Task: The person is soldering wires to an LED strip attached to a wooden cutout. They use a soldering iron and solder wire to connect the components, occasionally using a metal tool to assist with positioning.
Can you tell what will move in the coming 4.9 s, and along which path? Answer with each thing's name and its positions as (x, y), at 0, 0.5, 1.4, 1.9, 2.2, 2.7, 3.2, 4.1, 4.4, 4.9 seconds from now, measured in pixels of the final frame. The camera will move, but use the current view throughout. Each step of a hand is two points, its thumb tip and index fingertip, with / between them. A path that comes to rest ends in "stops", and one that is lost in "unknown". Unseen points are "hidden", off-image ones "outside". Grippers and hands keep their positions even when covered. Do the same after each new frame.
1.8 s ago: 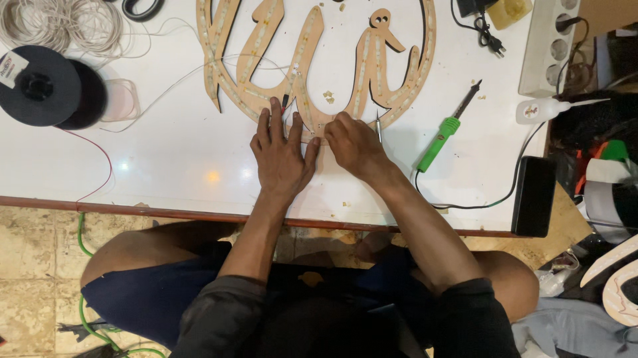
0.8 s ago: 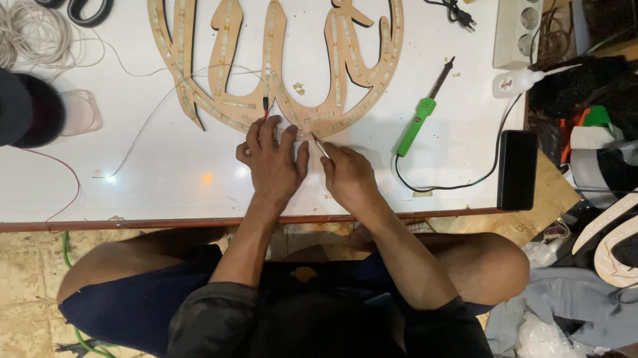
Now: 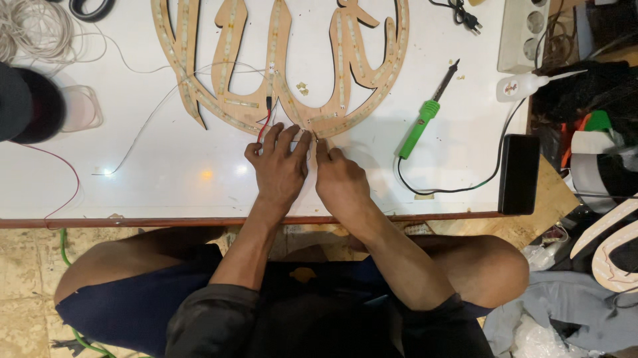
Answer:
silver craft knife: (317, 143) (315, 141) (317, 142) (329, 150) (326, 148) (324, 147) (322, 146) (344, 146) (348, 135) hidden
right hand: (328, 167)/(320, 141) (325, 167)/(320, 140) (331, 164)/(324, 142) (331, 154)/(325, 143) (329, 155)/(323, 144) (327, 150)/(319, 140) (323, 150)/(316, 140) (340, 146)/(342, 137) (348, 137)/(349, 127) (317, 137)/(313, 138)

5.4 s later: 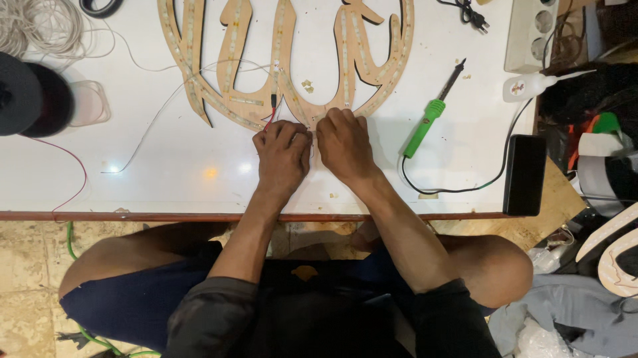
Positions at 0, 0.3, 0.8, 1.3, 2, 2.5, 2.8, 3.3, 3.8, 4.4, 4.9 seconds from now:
green soldering iron: (435, 108) (435, 108) (435, 108) (435, 108) (435, 108) (432, 111) (432, 107) (382, 81) (363, 94) (391, 69) (385, 87)
silver craft knife: hidden hidden (354, 129) (339, 144) (357, 156) stops
left hand: (309, 135)/(308, 140) (309, 137)/(309, 140) (305, 132)/(300, 134) (311, 134)/(294, 132) (332, 140)/(320, 139) (418, 162)/(412, 151) (421, 161)/(412, 152) (397, 124)/(390, 132) (392, 144)/(384, 148) (277, 159)/(271, 144) (267, 148)/(260, 136)
right hand: (320, 133)/(322, 133) (336, 134)/(339, 136) (339, 160)/(339, 159) (341, 151)/(348, 137) (428, 128)/(444, 126) (418, 135)/(421, 135) (440, 146)/(447, 139) (374, 168)/(388, 150) (352, 113)/(370, 96) (409, 65)/(399, 57) (404, 80)/(393, 76)

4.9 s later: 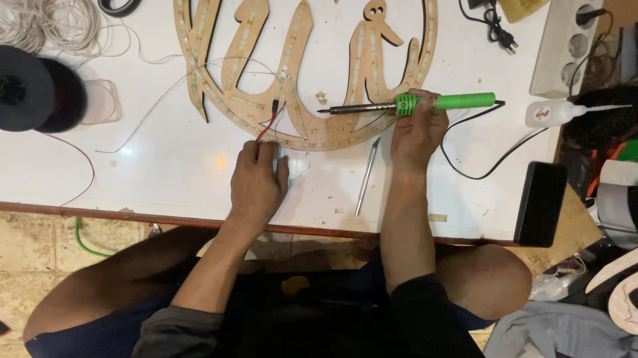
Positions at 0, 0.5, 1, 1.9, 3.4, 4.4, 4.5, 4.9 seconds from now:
green soldering iron: (406, 104) (406, 105) (410, 102) (396, 103) (388, 104) stops
thin solder wire: (299, 175) (304, 178) (297, 170) (303, 153) (314, 165) (318, 156) stops
thin white wire: (173, 85) (181, 73) (166, 71) (163, 83) stops
left hand: (279, 158)/(273, 147) (283, 163)/(299, 157) (277, 165)/(273, 152) (294, 155)/(295, 162) (304, 168)/(298, 174) (315, 165)/(308, 165) stops
right hand: (427, 101)/(415, 95) (425, 100)/(414, 95) (430, 100)/(419, 94) (414, 95)/(401, 92) (400, 89)/(385, 95) stops

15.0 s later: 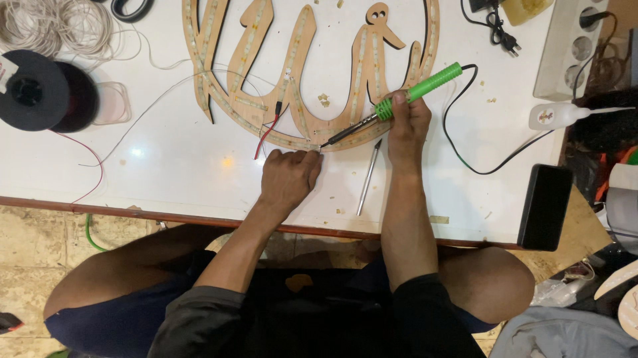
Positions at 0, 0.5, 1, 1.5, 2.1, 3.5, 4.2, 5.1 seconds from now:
green soldering iron: (390, 106) (389, 106) (390, 106) (389, 107) (390, 106) (390, 107) (390, 106) (412, 103)
right hand: (402, 94)/(388, 101) (401, 95)/(387, 102) (402, 95)/(387, 102) (400, 93)/(386, 101) (401, 94)/(387, 101) (401, 94)/(388, 101) (400, 94)/(387, 101) (432, 91)/(417, 94)

